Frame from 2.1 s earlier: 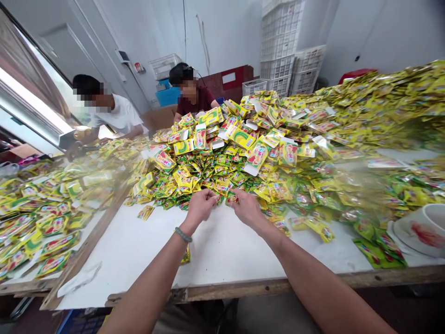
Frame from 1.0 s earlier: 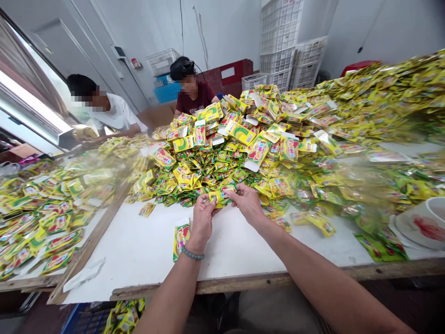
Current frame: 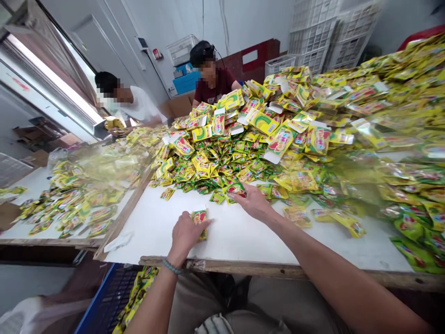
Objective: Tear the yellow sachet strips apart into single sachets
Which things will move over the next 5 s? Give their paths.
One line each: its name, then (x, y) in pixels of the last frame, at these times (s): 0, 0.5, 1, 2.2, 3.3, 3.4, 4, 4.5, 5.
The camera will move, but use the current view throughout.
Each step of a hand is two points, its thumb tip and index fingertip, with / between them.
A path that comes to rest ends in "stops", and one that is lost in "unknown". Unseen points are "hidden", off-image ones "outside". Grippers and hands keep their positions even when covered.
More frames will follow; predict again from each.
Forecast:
yellow printed carton: (200, 224) (222, 212) (224, 207) (213, 206) (209, 208) (207, 209) hidden hidden hidden
left hand: (207, 216)/(191, 215) (226, 208)/(223, 202) (231, 206)/(228, 196) (220, 199)/(216, 192) (217, 199)/(216, 192) (216, 198)/(215, 192) unknown
right hand: (230, 193)/(234, 194) (232, 193)/(233, 193) (232, 192)/(233, 195) (223, 201)/(223, 203) (226, 199)/(219, 198) (225, 201)/(217, 198) (251, 188)/(252, 182) (260, 194)/(254, 186) (261, 193)/(256, 183)

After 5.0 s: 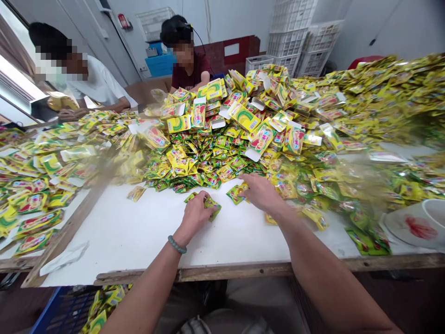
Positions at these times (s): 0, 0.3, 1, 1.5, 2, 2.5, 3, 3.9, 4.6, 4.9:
bunch of yellow and green sachets: (237, 193) (221, 195) (216, 211) (218, 200) (222, 192) (226, 186) (233, 184) (255, 165) (230, 182) (224, 185)
yellow printed carton: hidden hidden hidden (177, 117) (178, 121) (177, 120) (220, 189) (226, 204) (216, 201) (214, 205)
left hand: (215, 205)/(210, 201) (213, 194)/(207, 193) (220, 207)/(218, 189) (216, 196)/(216, 173) (210, 126)/(203, 107) (182, 140)/(181, 128) (198, 180)/(204, 167) (223, 198)/(219, 193) (214, 192)/(211, 191) (218, 197)/(214, 193)
right hand: (242, 191)/(237, 180) (220, 189)/(224, 189) (215, 198)/(216, 195) (216, 199)/(219, 201) (223, 190)/(228, 192) (226, 181)/(228, 184) (229, 180)/(230, 179) (248, 160)/(244, 158) (225, 179)/(229, 178) (221, 191)/(223, 188)

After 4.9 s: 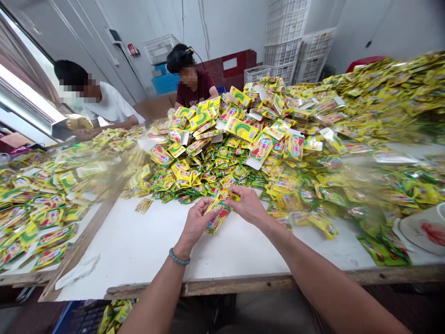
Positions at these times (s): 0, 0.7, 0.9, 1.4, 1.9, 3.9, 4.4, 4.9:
yellow printed carton: (217, 216) (214, 218) (210, 213) (207, 211) (209, 220) hidden hidden hidden
bunch of yellow and green sachets: hidden hidden hidden hidden hidden (229, 206) (222, 199) (219, 198)
left hand: (221, 208)/(217, 203) (219, 208)/(218, 203) (213, 200)/(210, 194) (211, 201)/(208, 195) (211, 202)/(206, 199) (217, 203)/(208, 215) (223, 205)/(213, 201) (223, 205)/(212, 198)
right hand: (225, 201)/(226, 197) (219, 197)/(216, 206) (217, 198)/(217, 202) (217, 200)/(214, 197) (213, 204)/(210, 202) (236, 215)/(235, 202) (222, 196)/(228, 200) (220, 197)/(224, 195)

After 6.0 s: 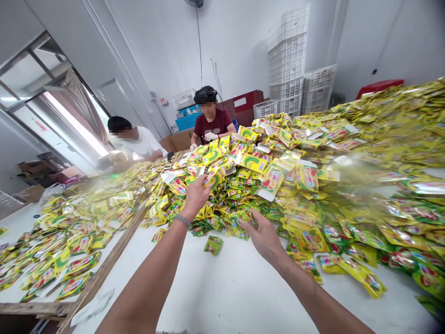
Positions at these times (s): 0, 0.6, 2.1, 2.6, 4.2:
bunch of yellow and green sachets: (243, 223) (240, 222) (234, 232) hidden hidden
yellow printed carton: (215, 176) (223, 241) (228, 255) (223, 256) (222, 260)
left hand: (214, 185)/(212, 180) (222, 236)/(222, 231) (233, 252)/(234, 243) (229, 248)/(230, 242) (220, 242)/(217, 233)
right hand: (240, 218)/(244, 220) (237, 221)/(241, 220) (232, 229)/(238, 229) (227, 238)/(227, 246) (228, 240)/(224, 241)

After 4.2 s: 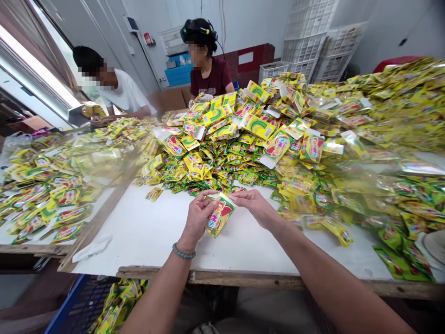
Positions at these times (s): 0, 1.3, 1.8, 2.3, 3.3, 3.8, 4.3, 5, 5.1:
bunch of yellow and green sachets: hidden (211, 203) (223, 204) (217, 199) (225, 198) (226, 202) (225, 200) (223, 197) (224, 201)
small green sachet: hidden (223, 214) (216, 232) stops
right hand: (229, 199)/(223, 200) (226, 201)/(224, 198) (228, 214)/(222, 206) (234, 196)/(229, 191) (229, 195)/(234, 190) unknown

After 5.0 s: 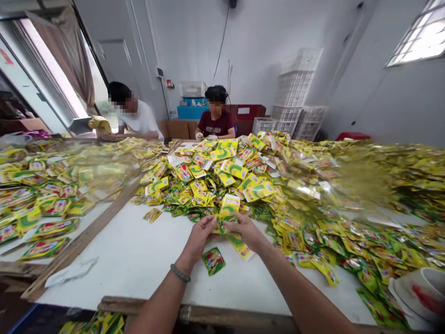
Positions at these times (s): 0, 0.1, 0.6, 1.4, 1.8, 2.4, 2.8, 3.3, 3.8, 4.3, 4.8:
bunch of yellow and green sachets: (226, 225) (226, 229) (222, 242) (235, 216) (235, 219) (229, 219) hidden hidden hidden hidden hidden
yellow printed carton: (229, 208) (229, 213) (222, 219) (214, 220) (222, 239) (221, 235) (219, 240) (219, 238) (219, 231) (218, 232) (217, 242)
left hand: (217, 220)/(219, 218) (216, 218)/(219, 219) (222, 224)/(222, 220) (220, 227)/(218, 221) (226, 232)/(227, 230) (227, 233)/(225, 228) (227, 234)/(225, 229) (225, 233)/(223, 226) (222, 226)/(216, 217) (221, 228)/(216, 218) (221, 227)/(211, 220)
right hand: (224, 224)/(223, 220) (225, 226)/(223, 223) (216, 248)/(211, 239) (235, 214)/(233, 209) (233, 218)/(232, 214) (230, 219)/(227, 212) (228, 223)/(225, 218) (230, 223)/(225, 221) (233, 218)/(229, 213) (224, 224)/(222, 222) (222, 225)/(224, 227)

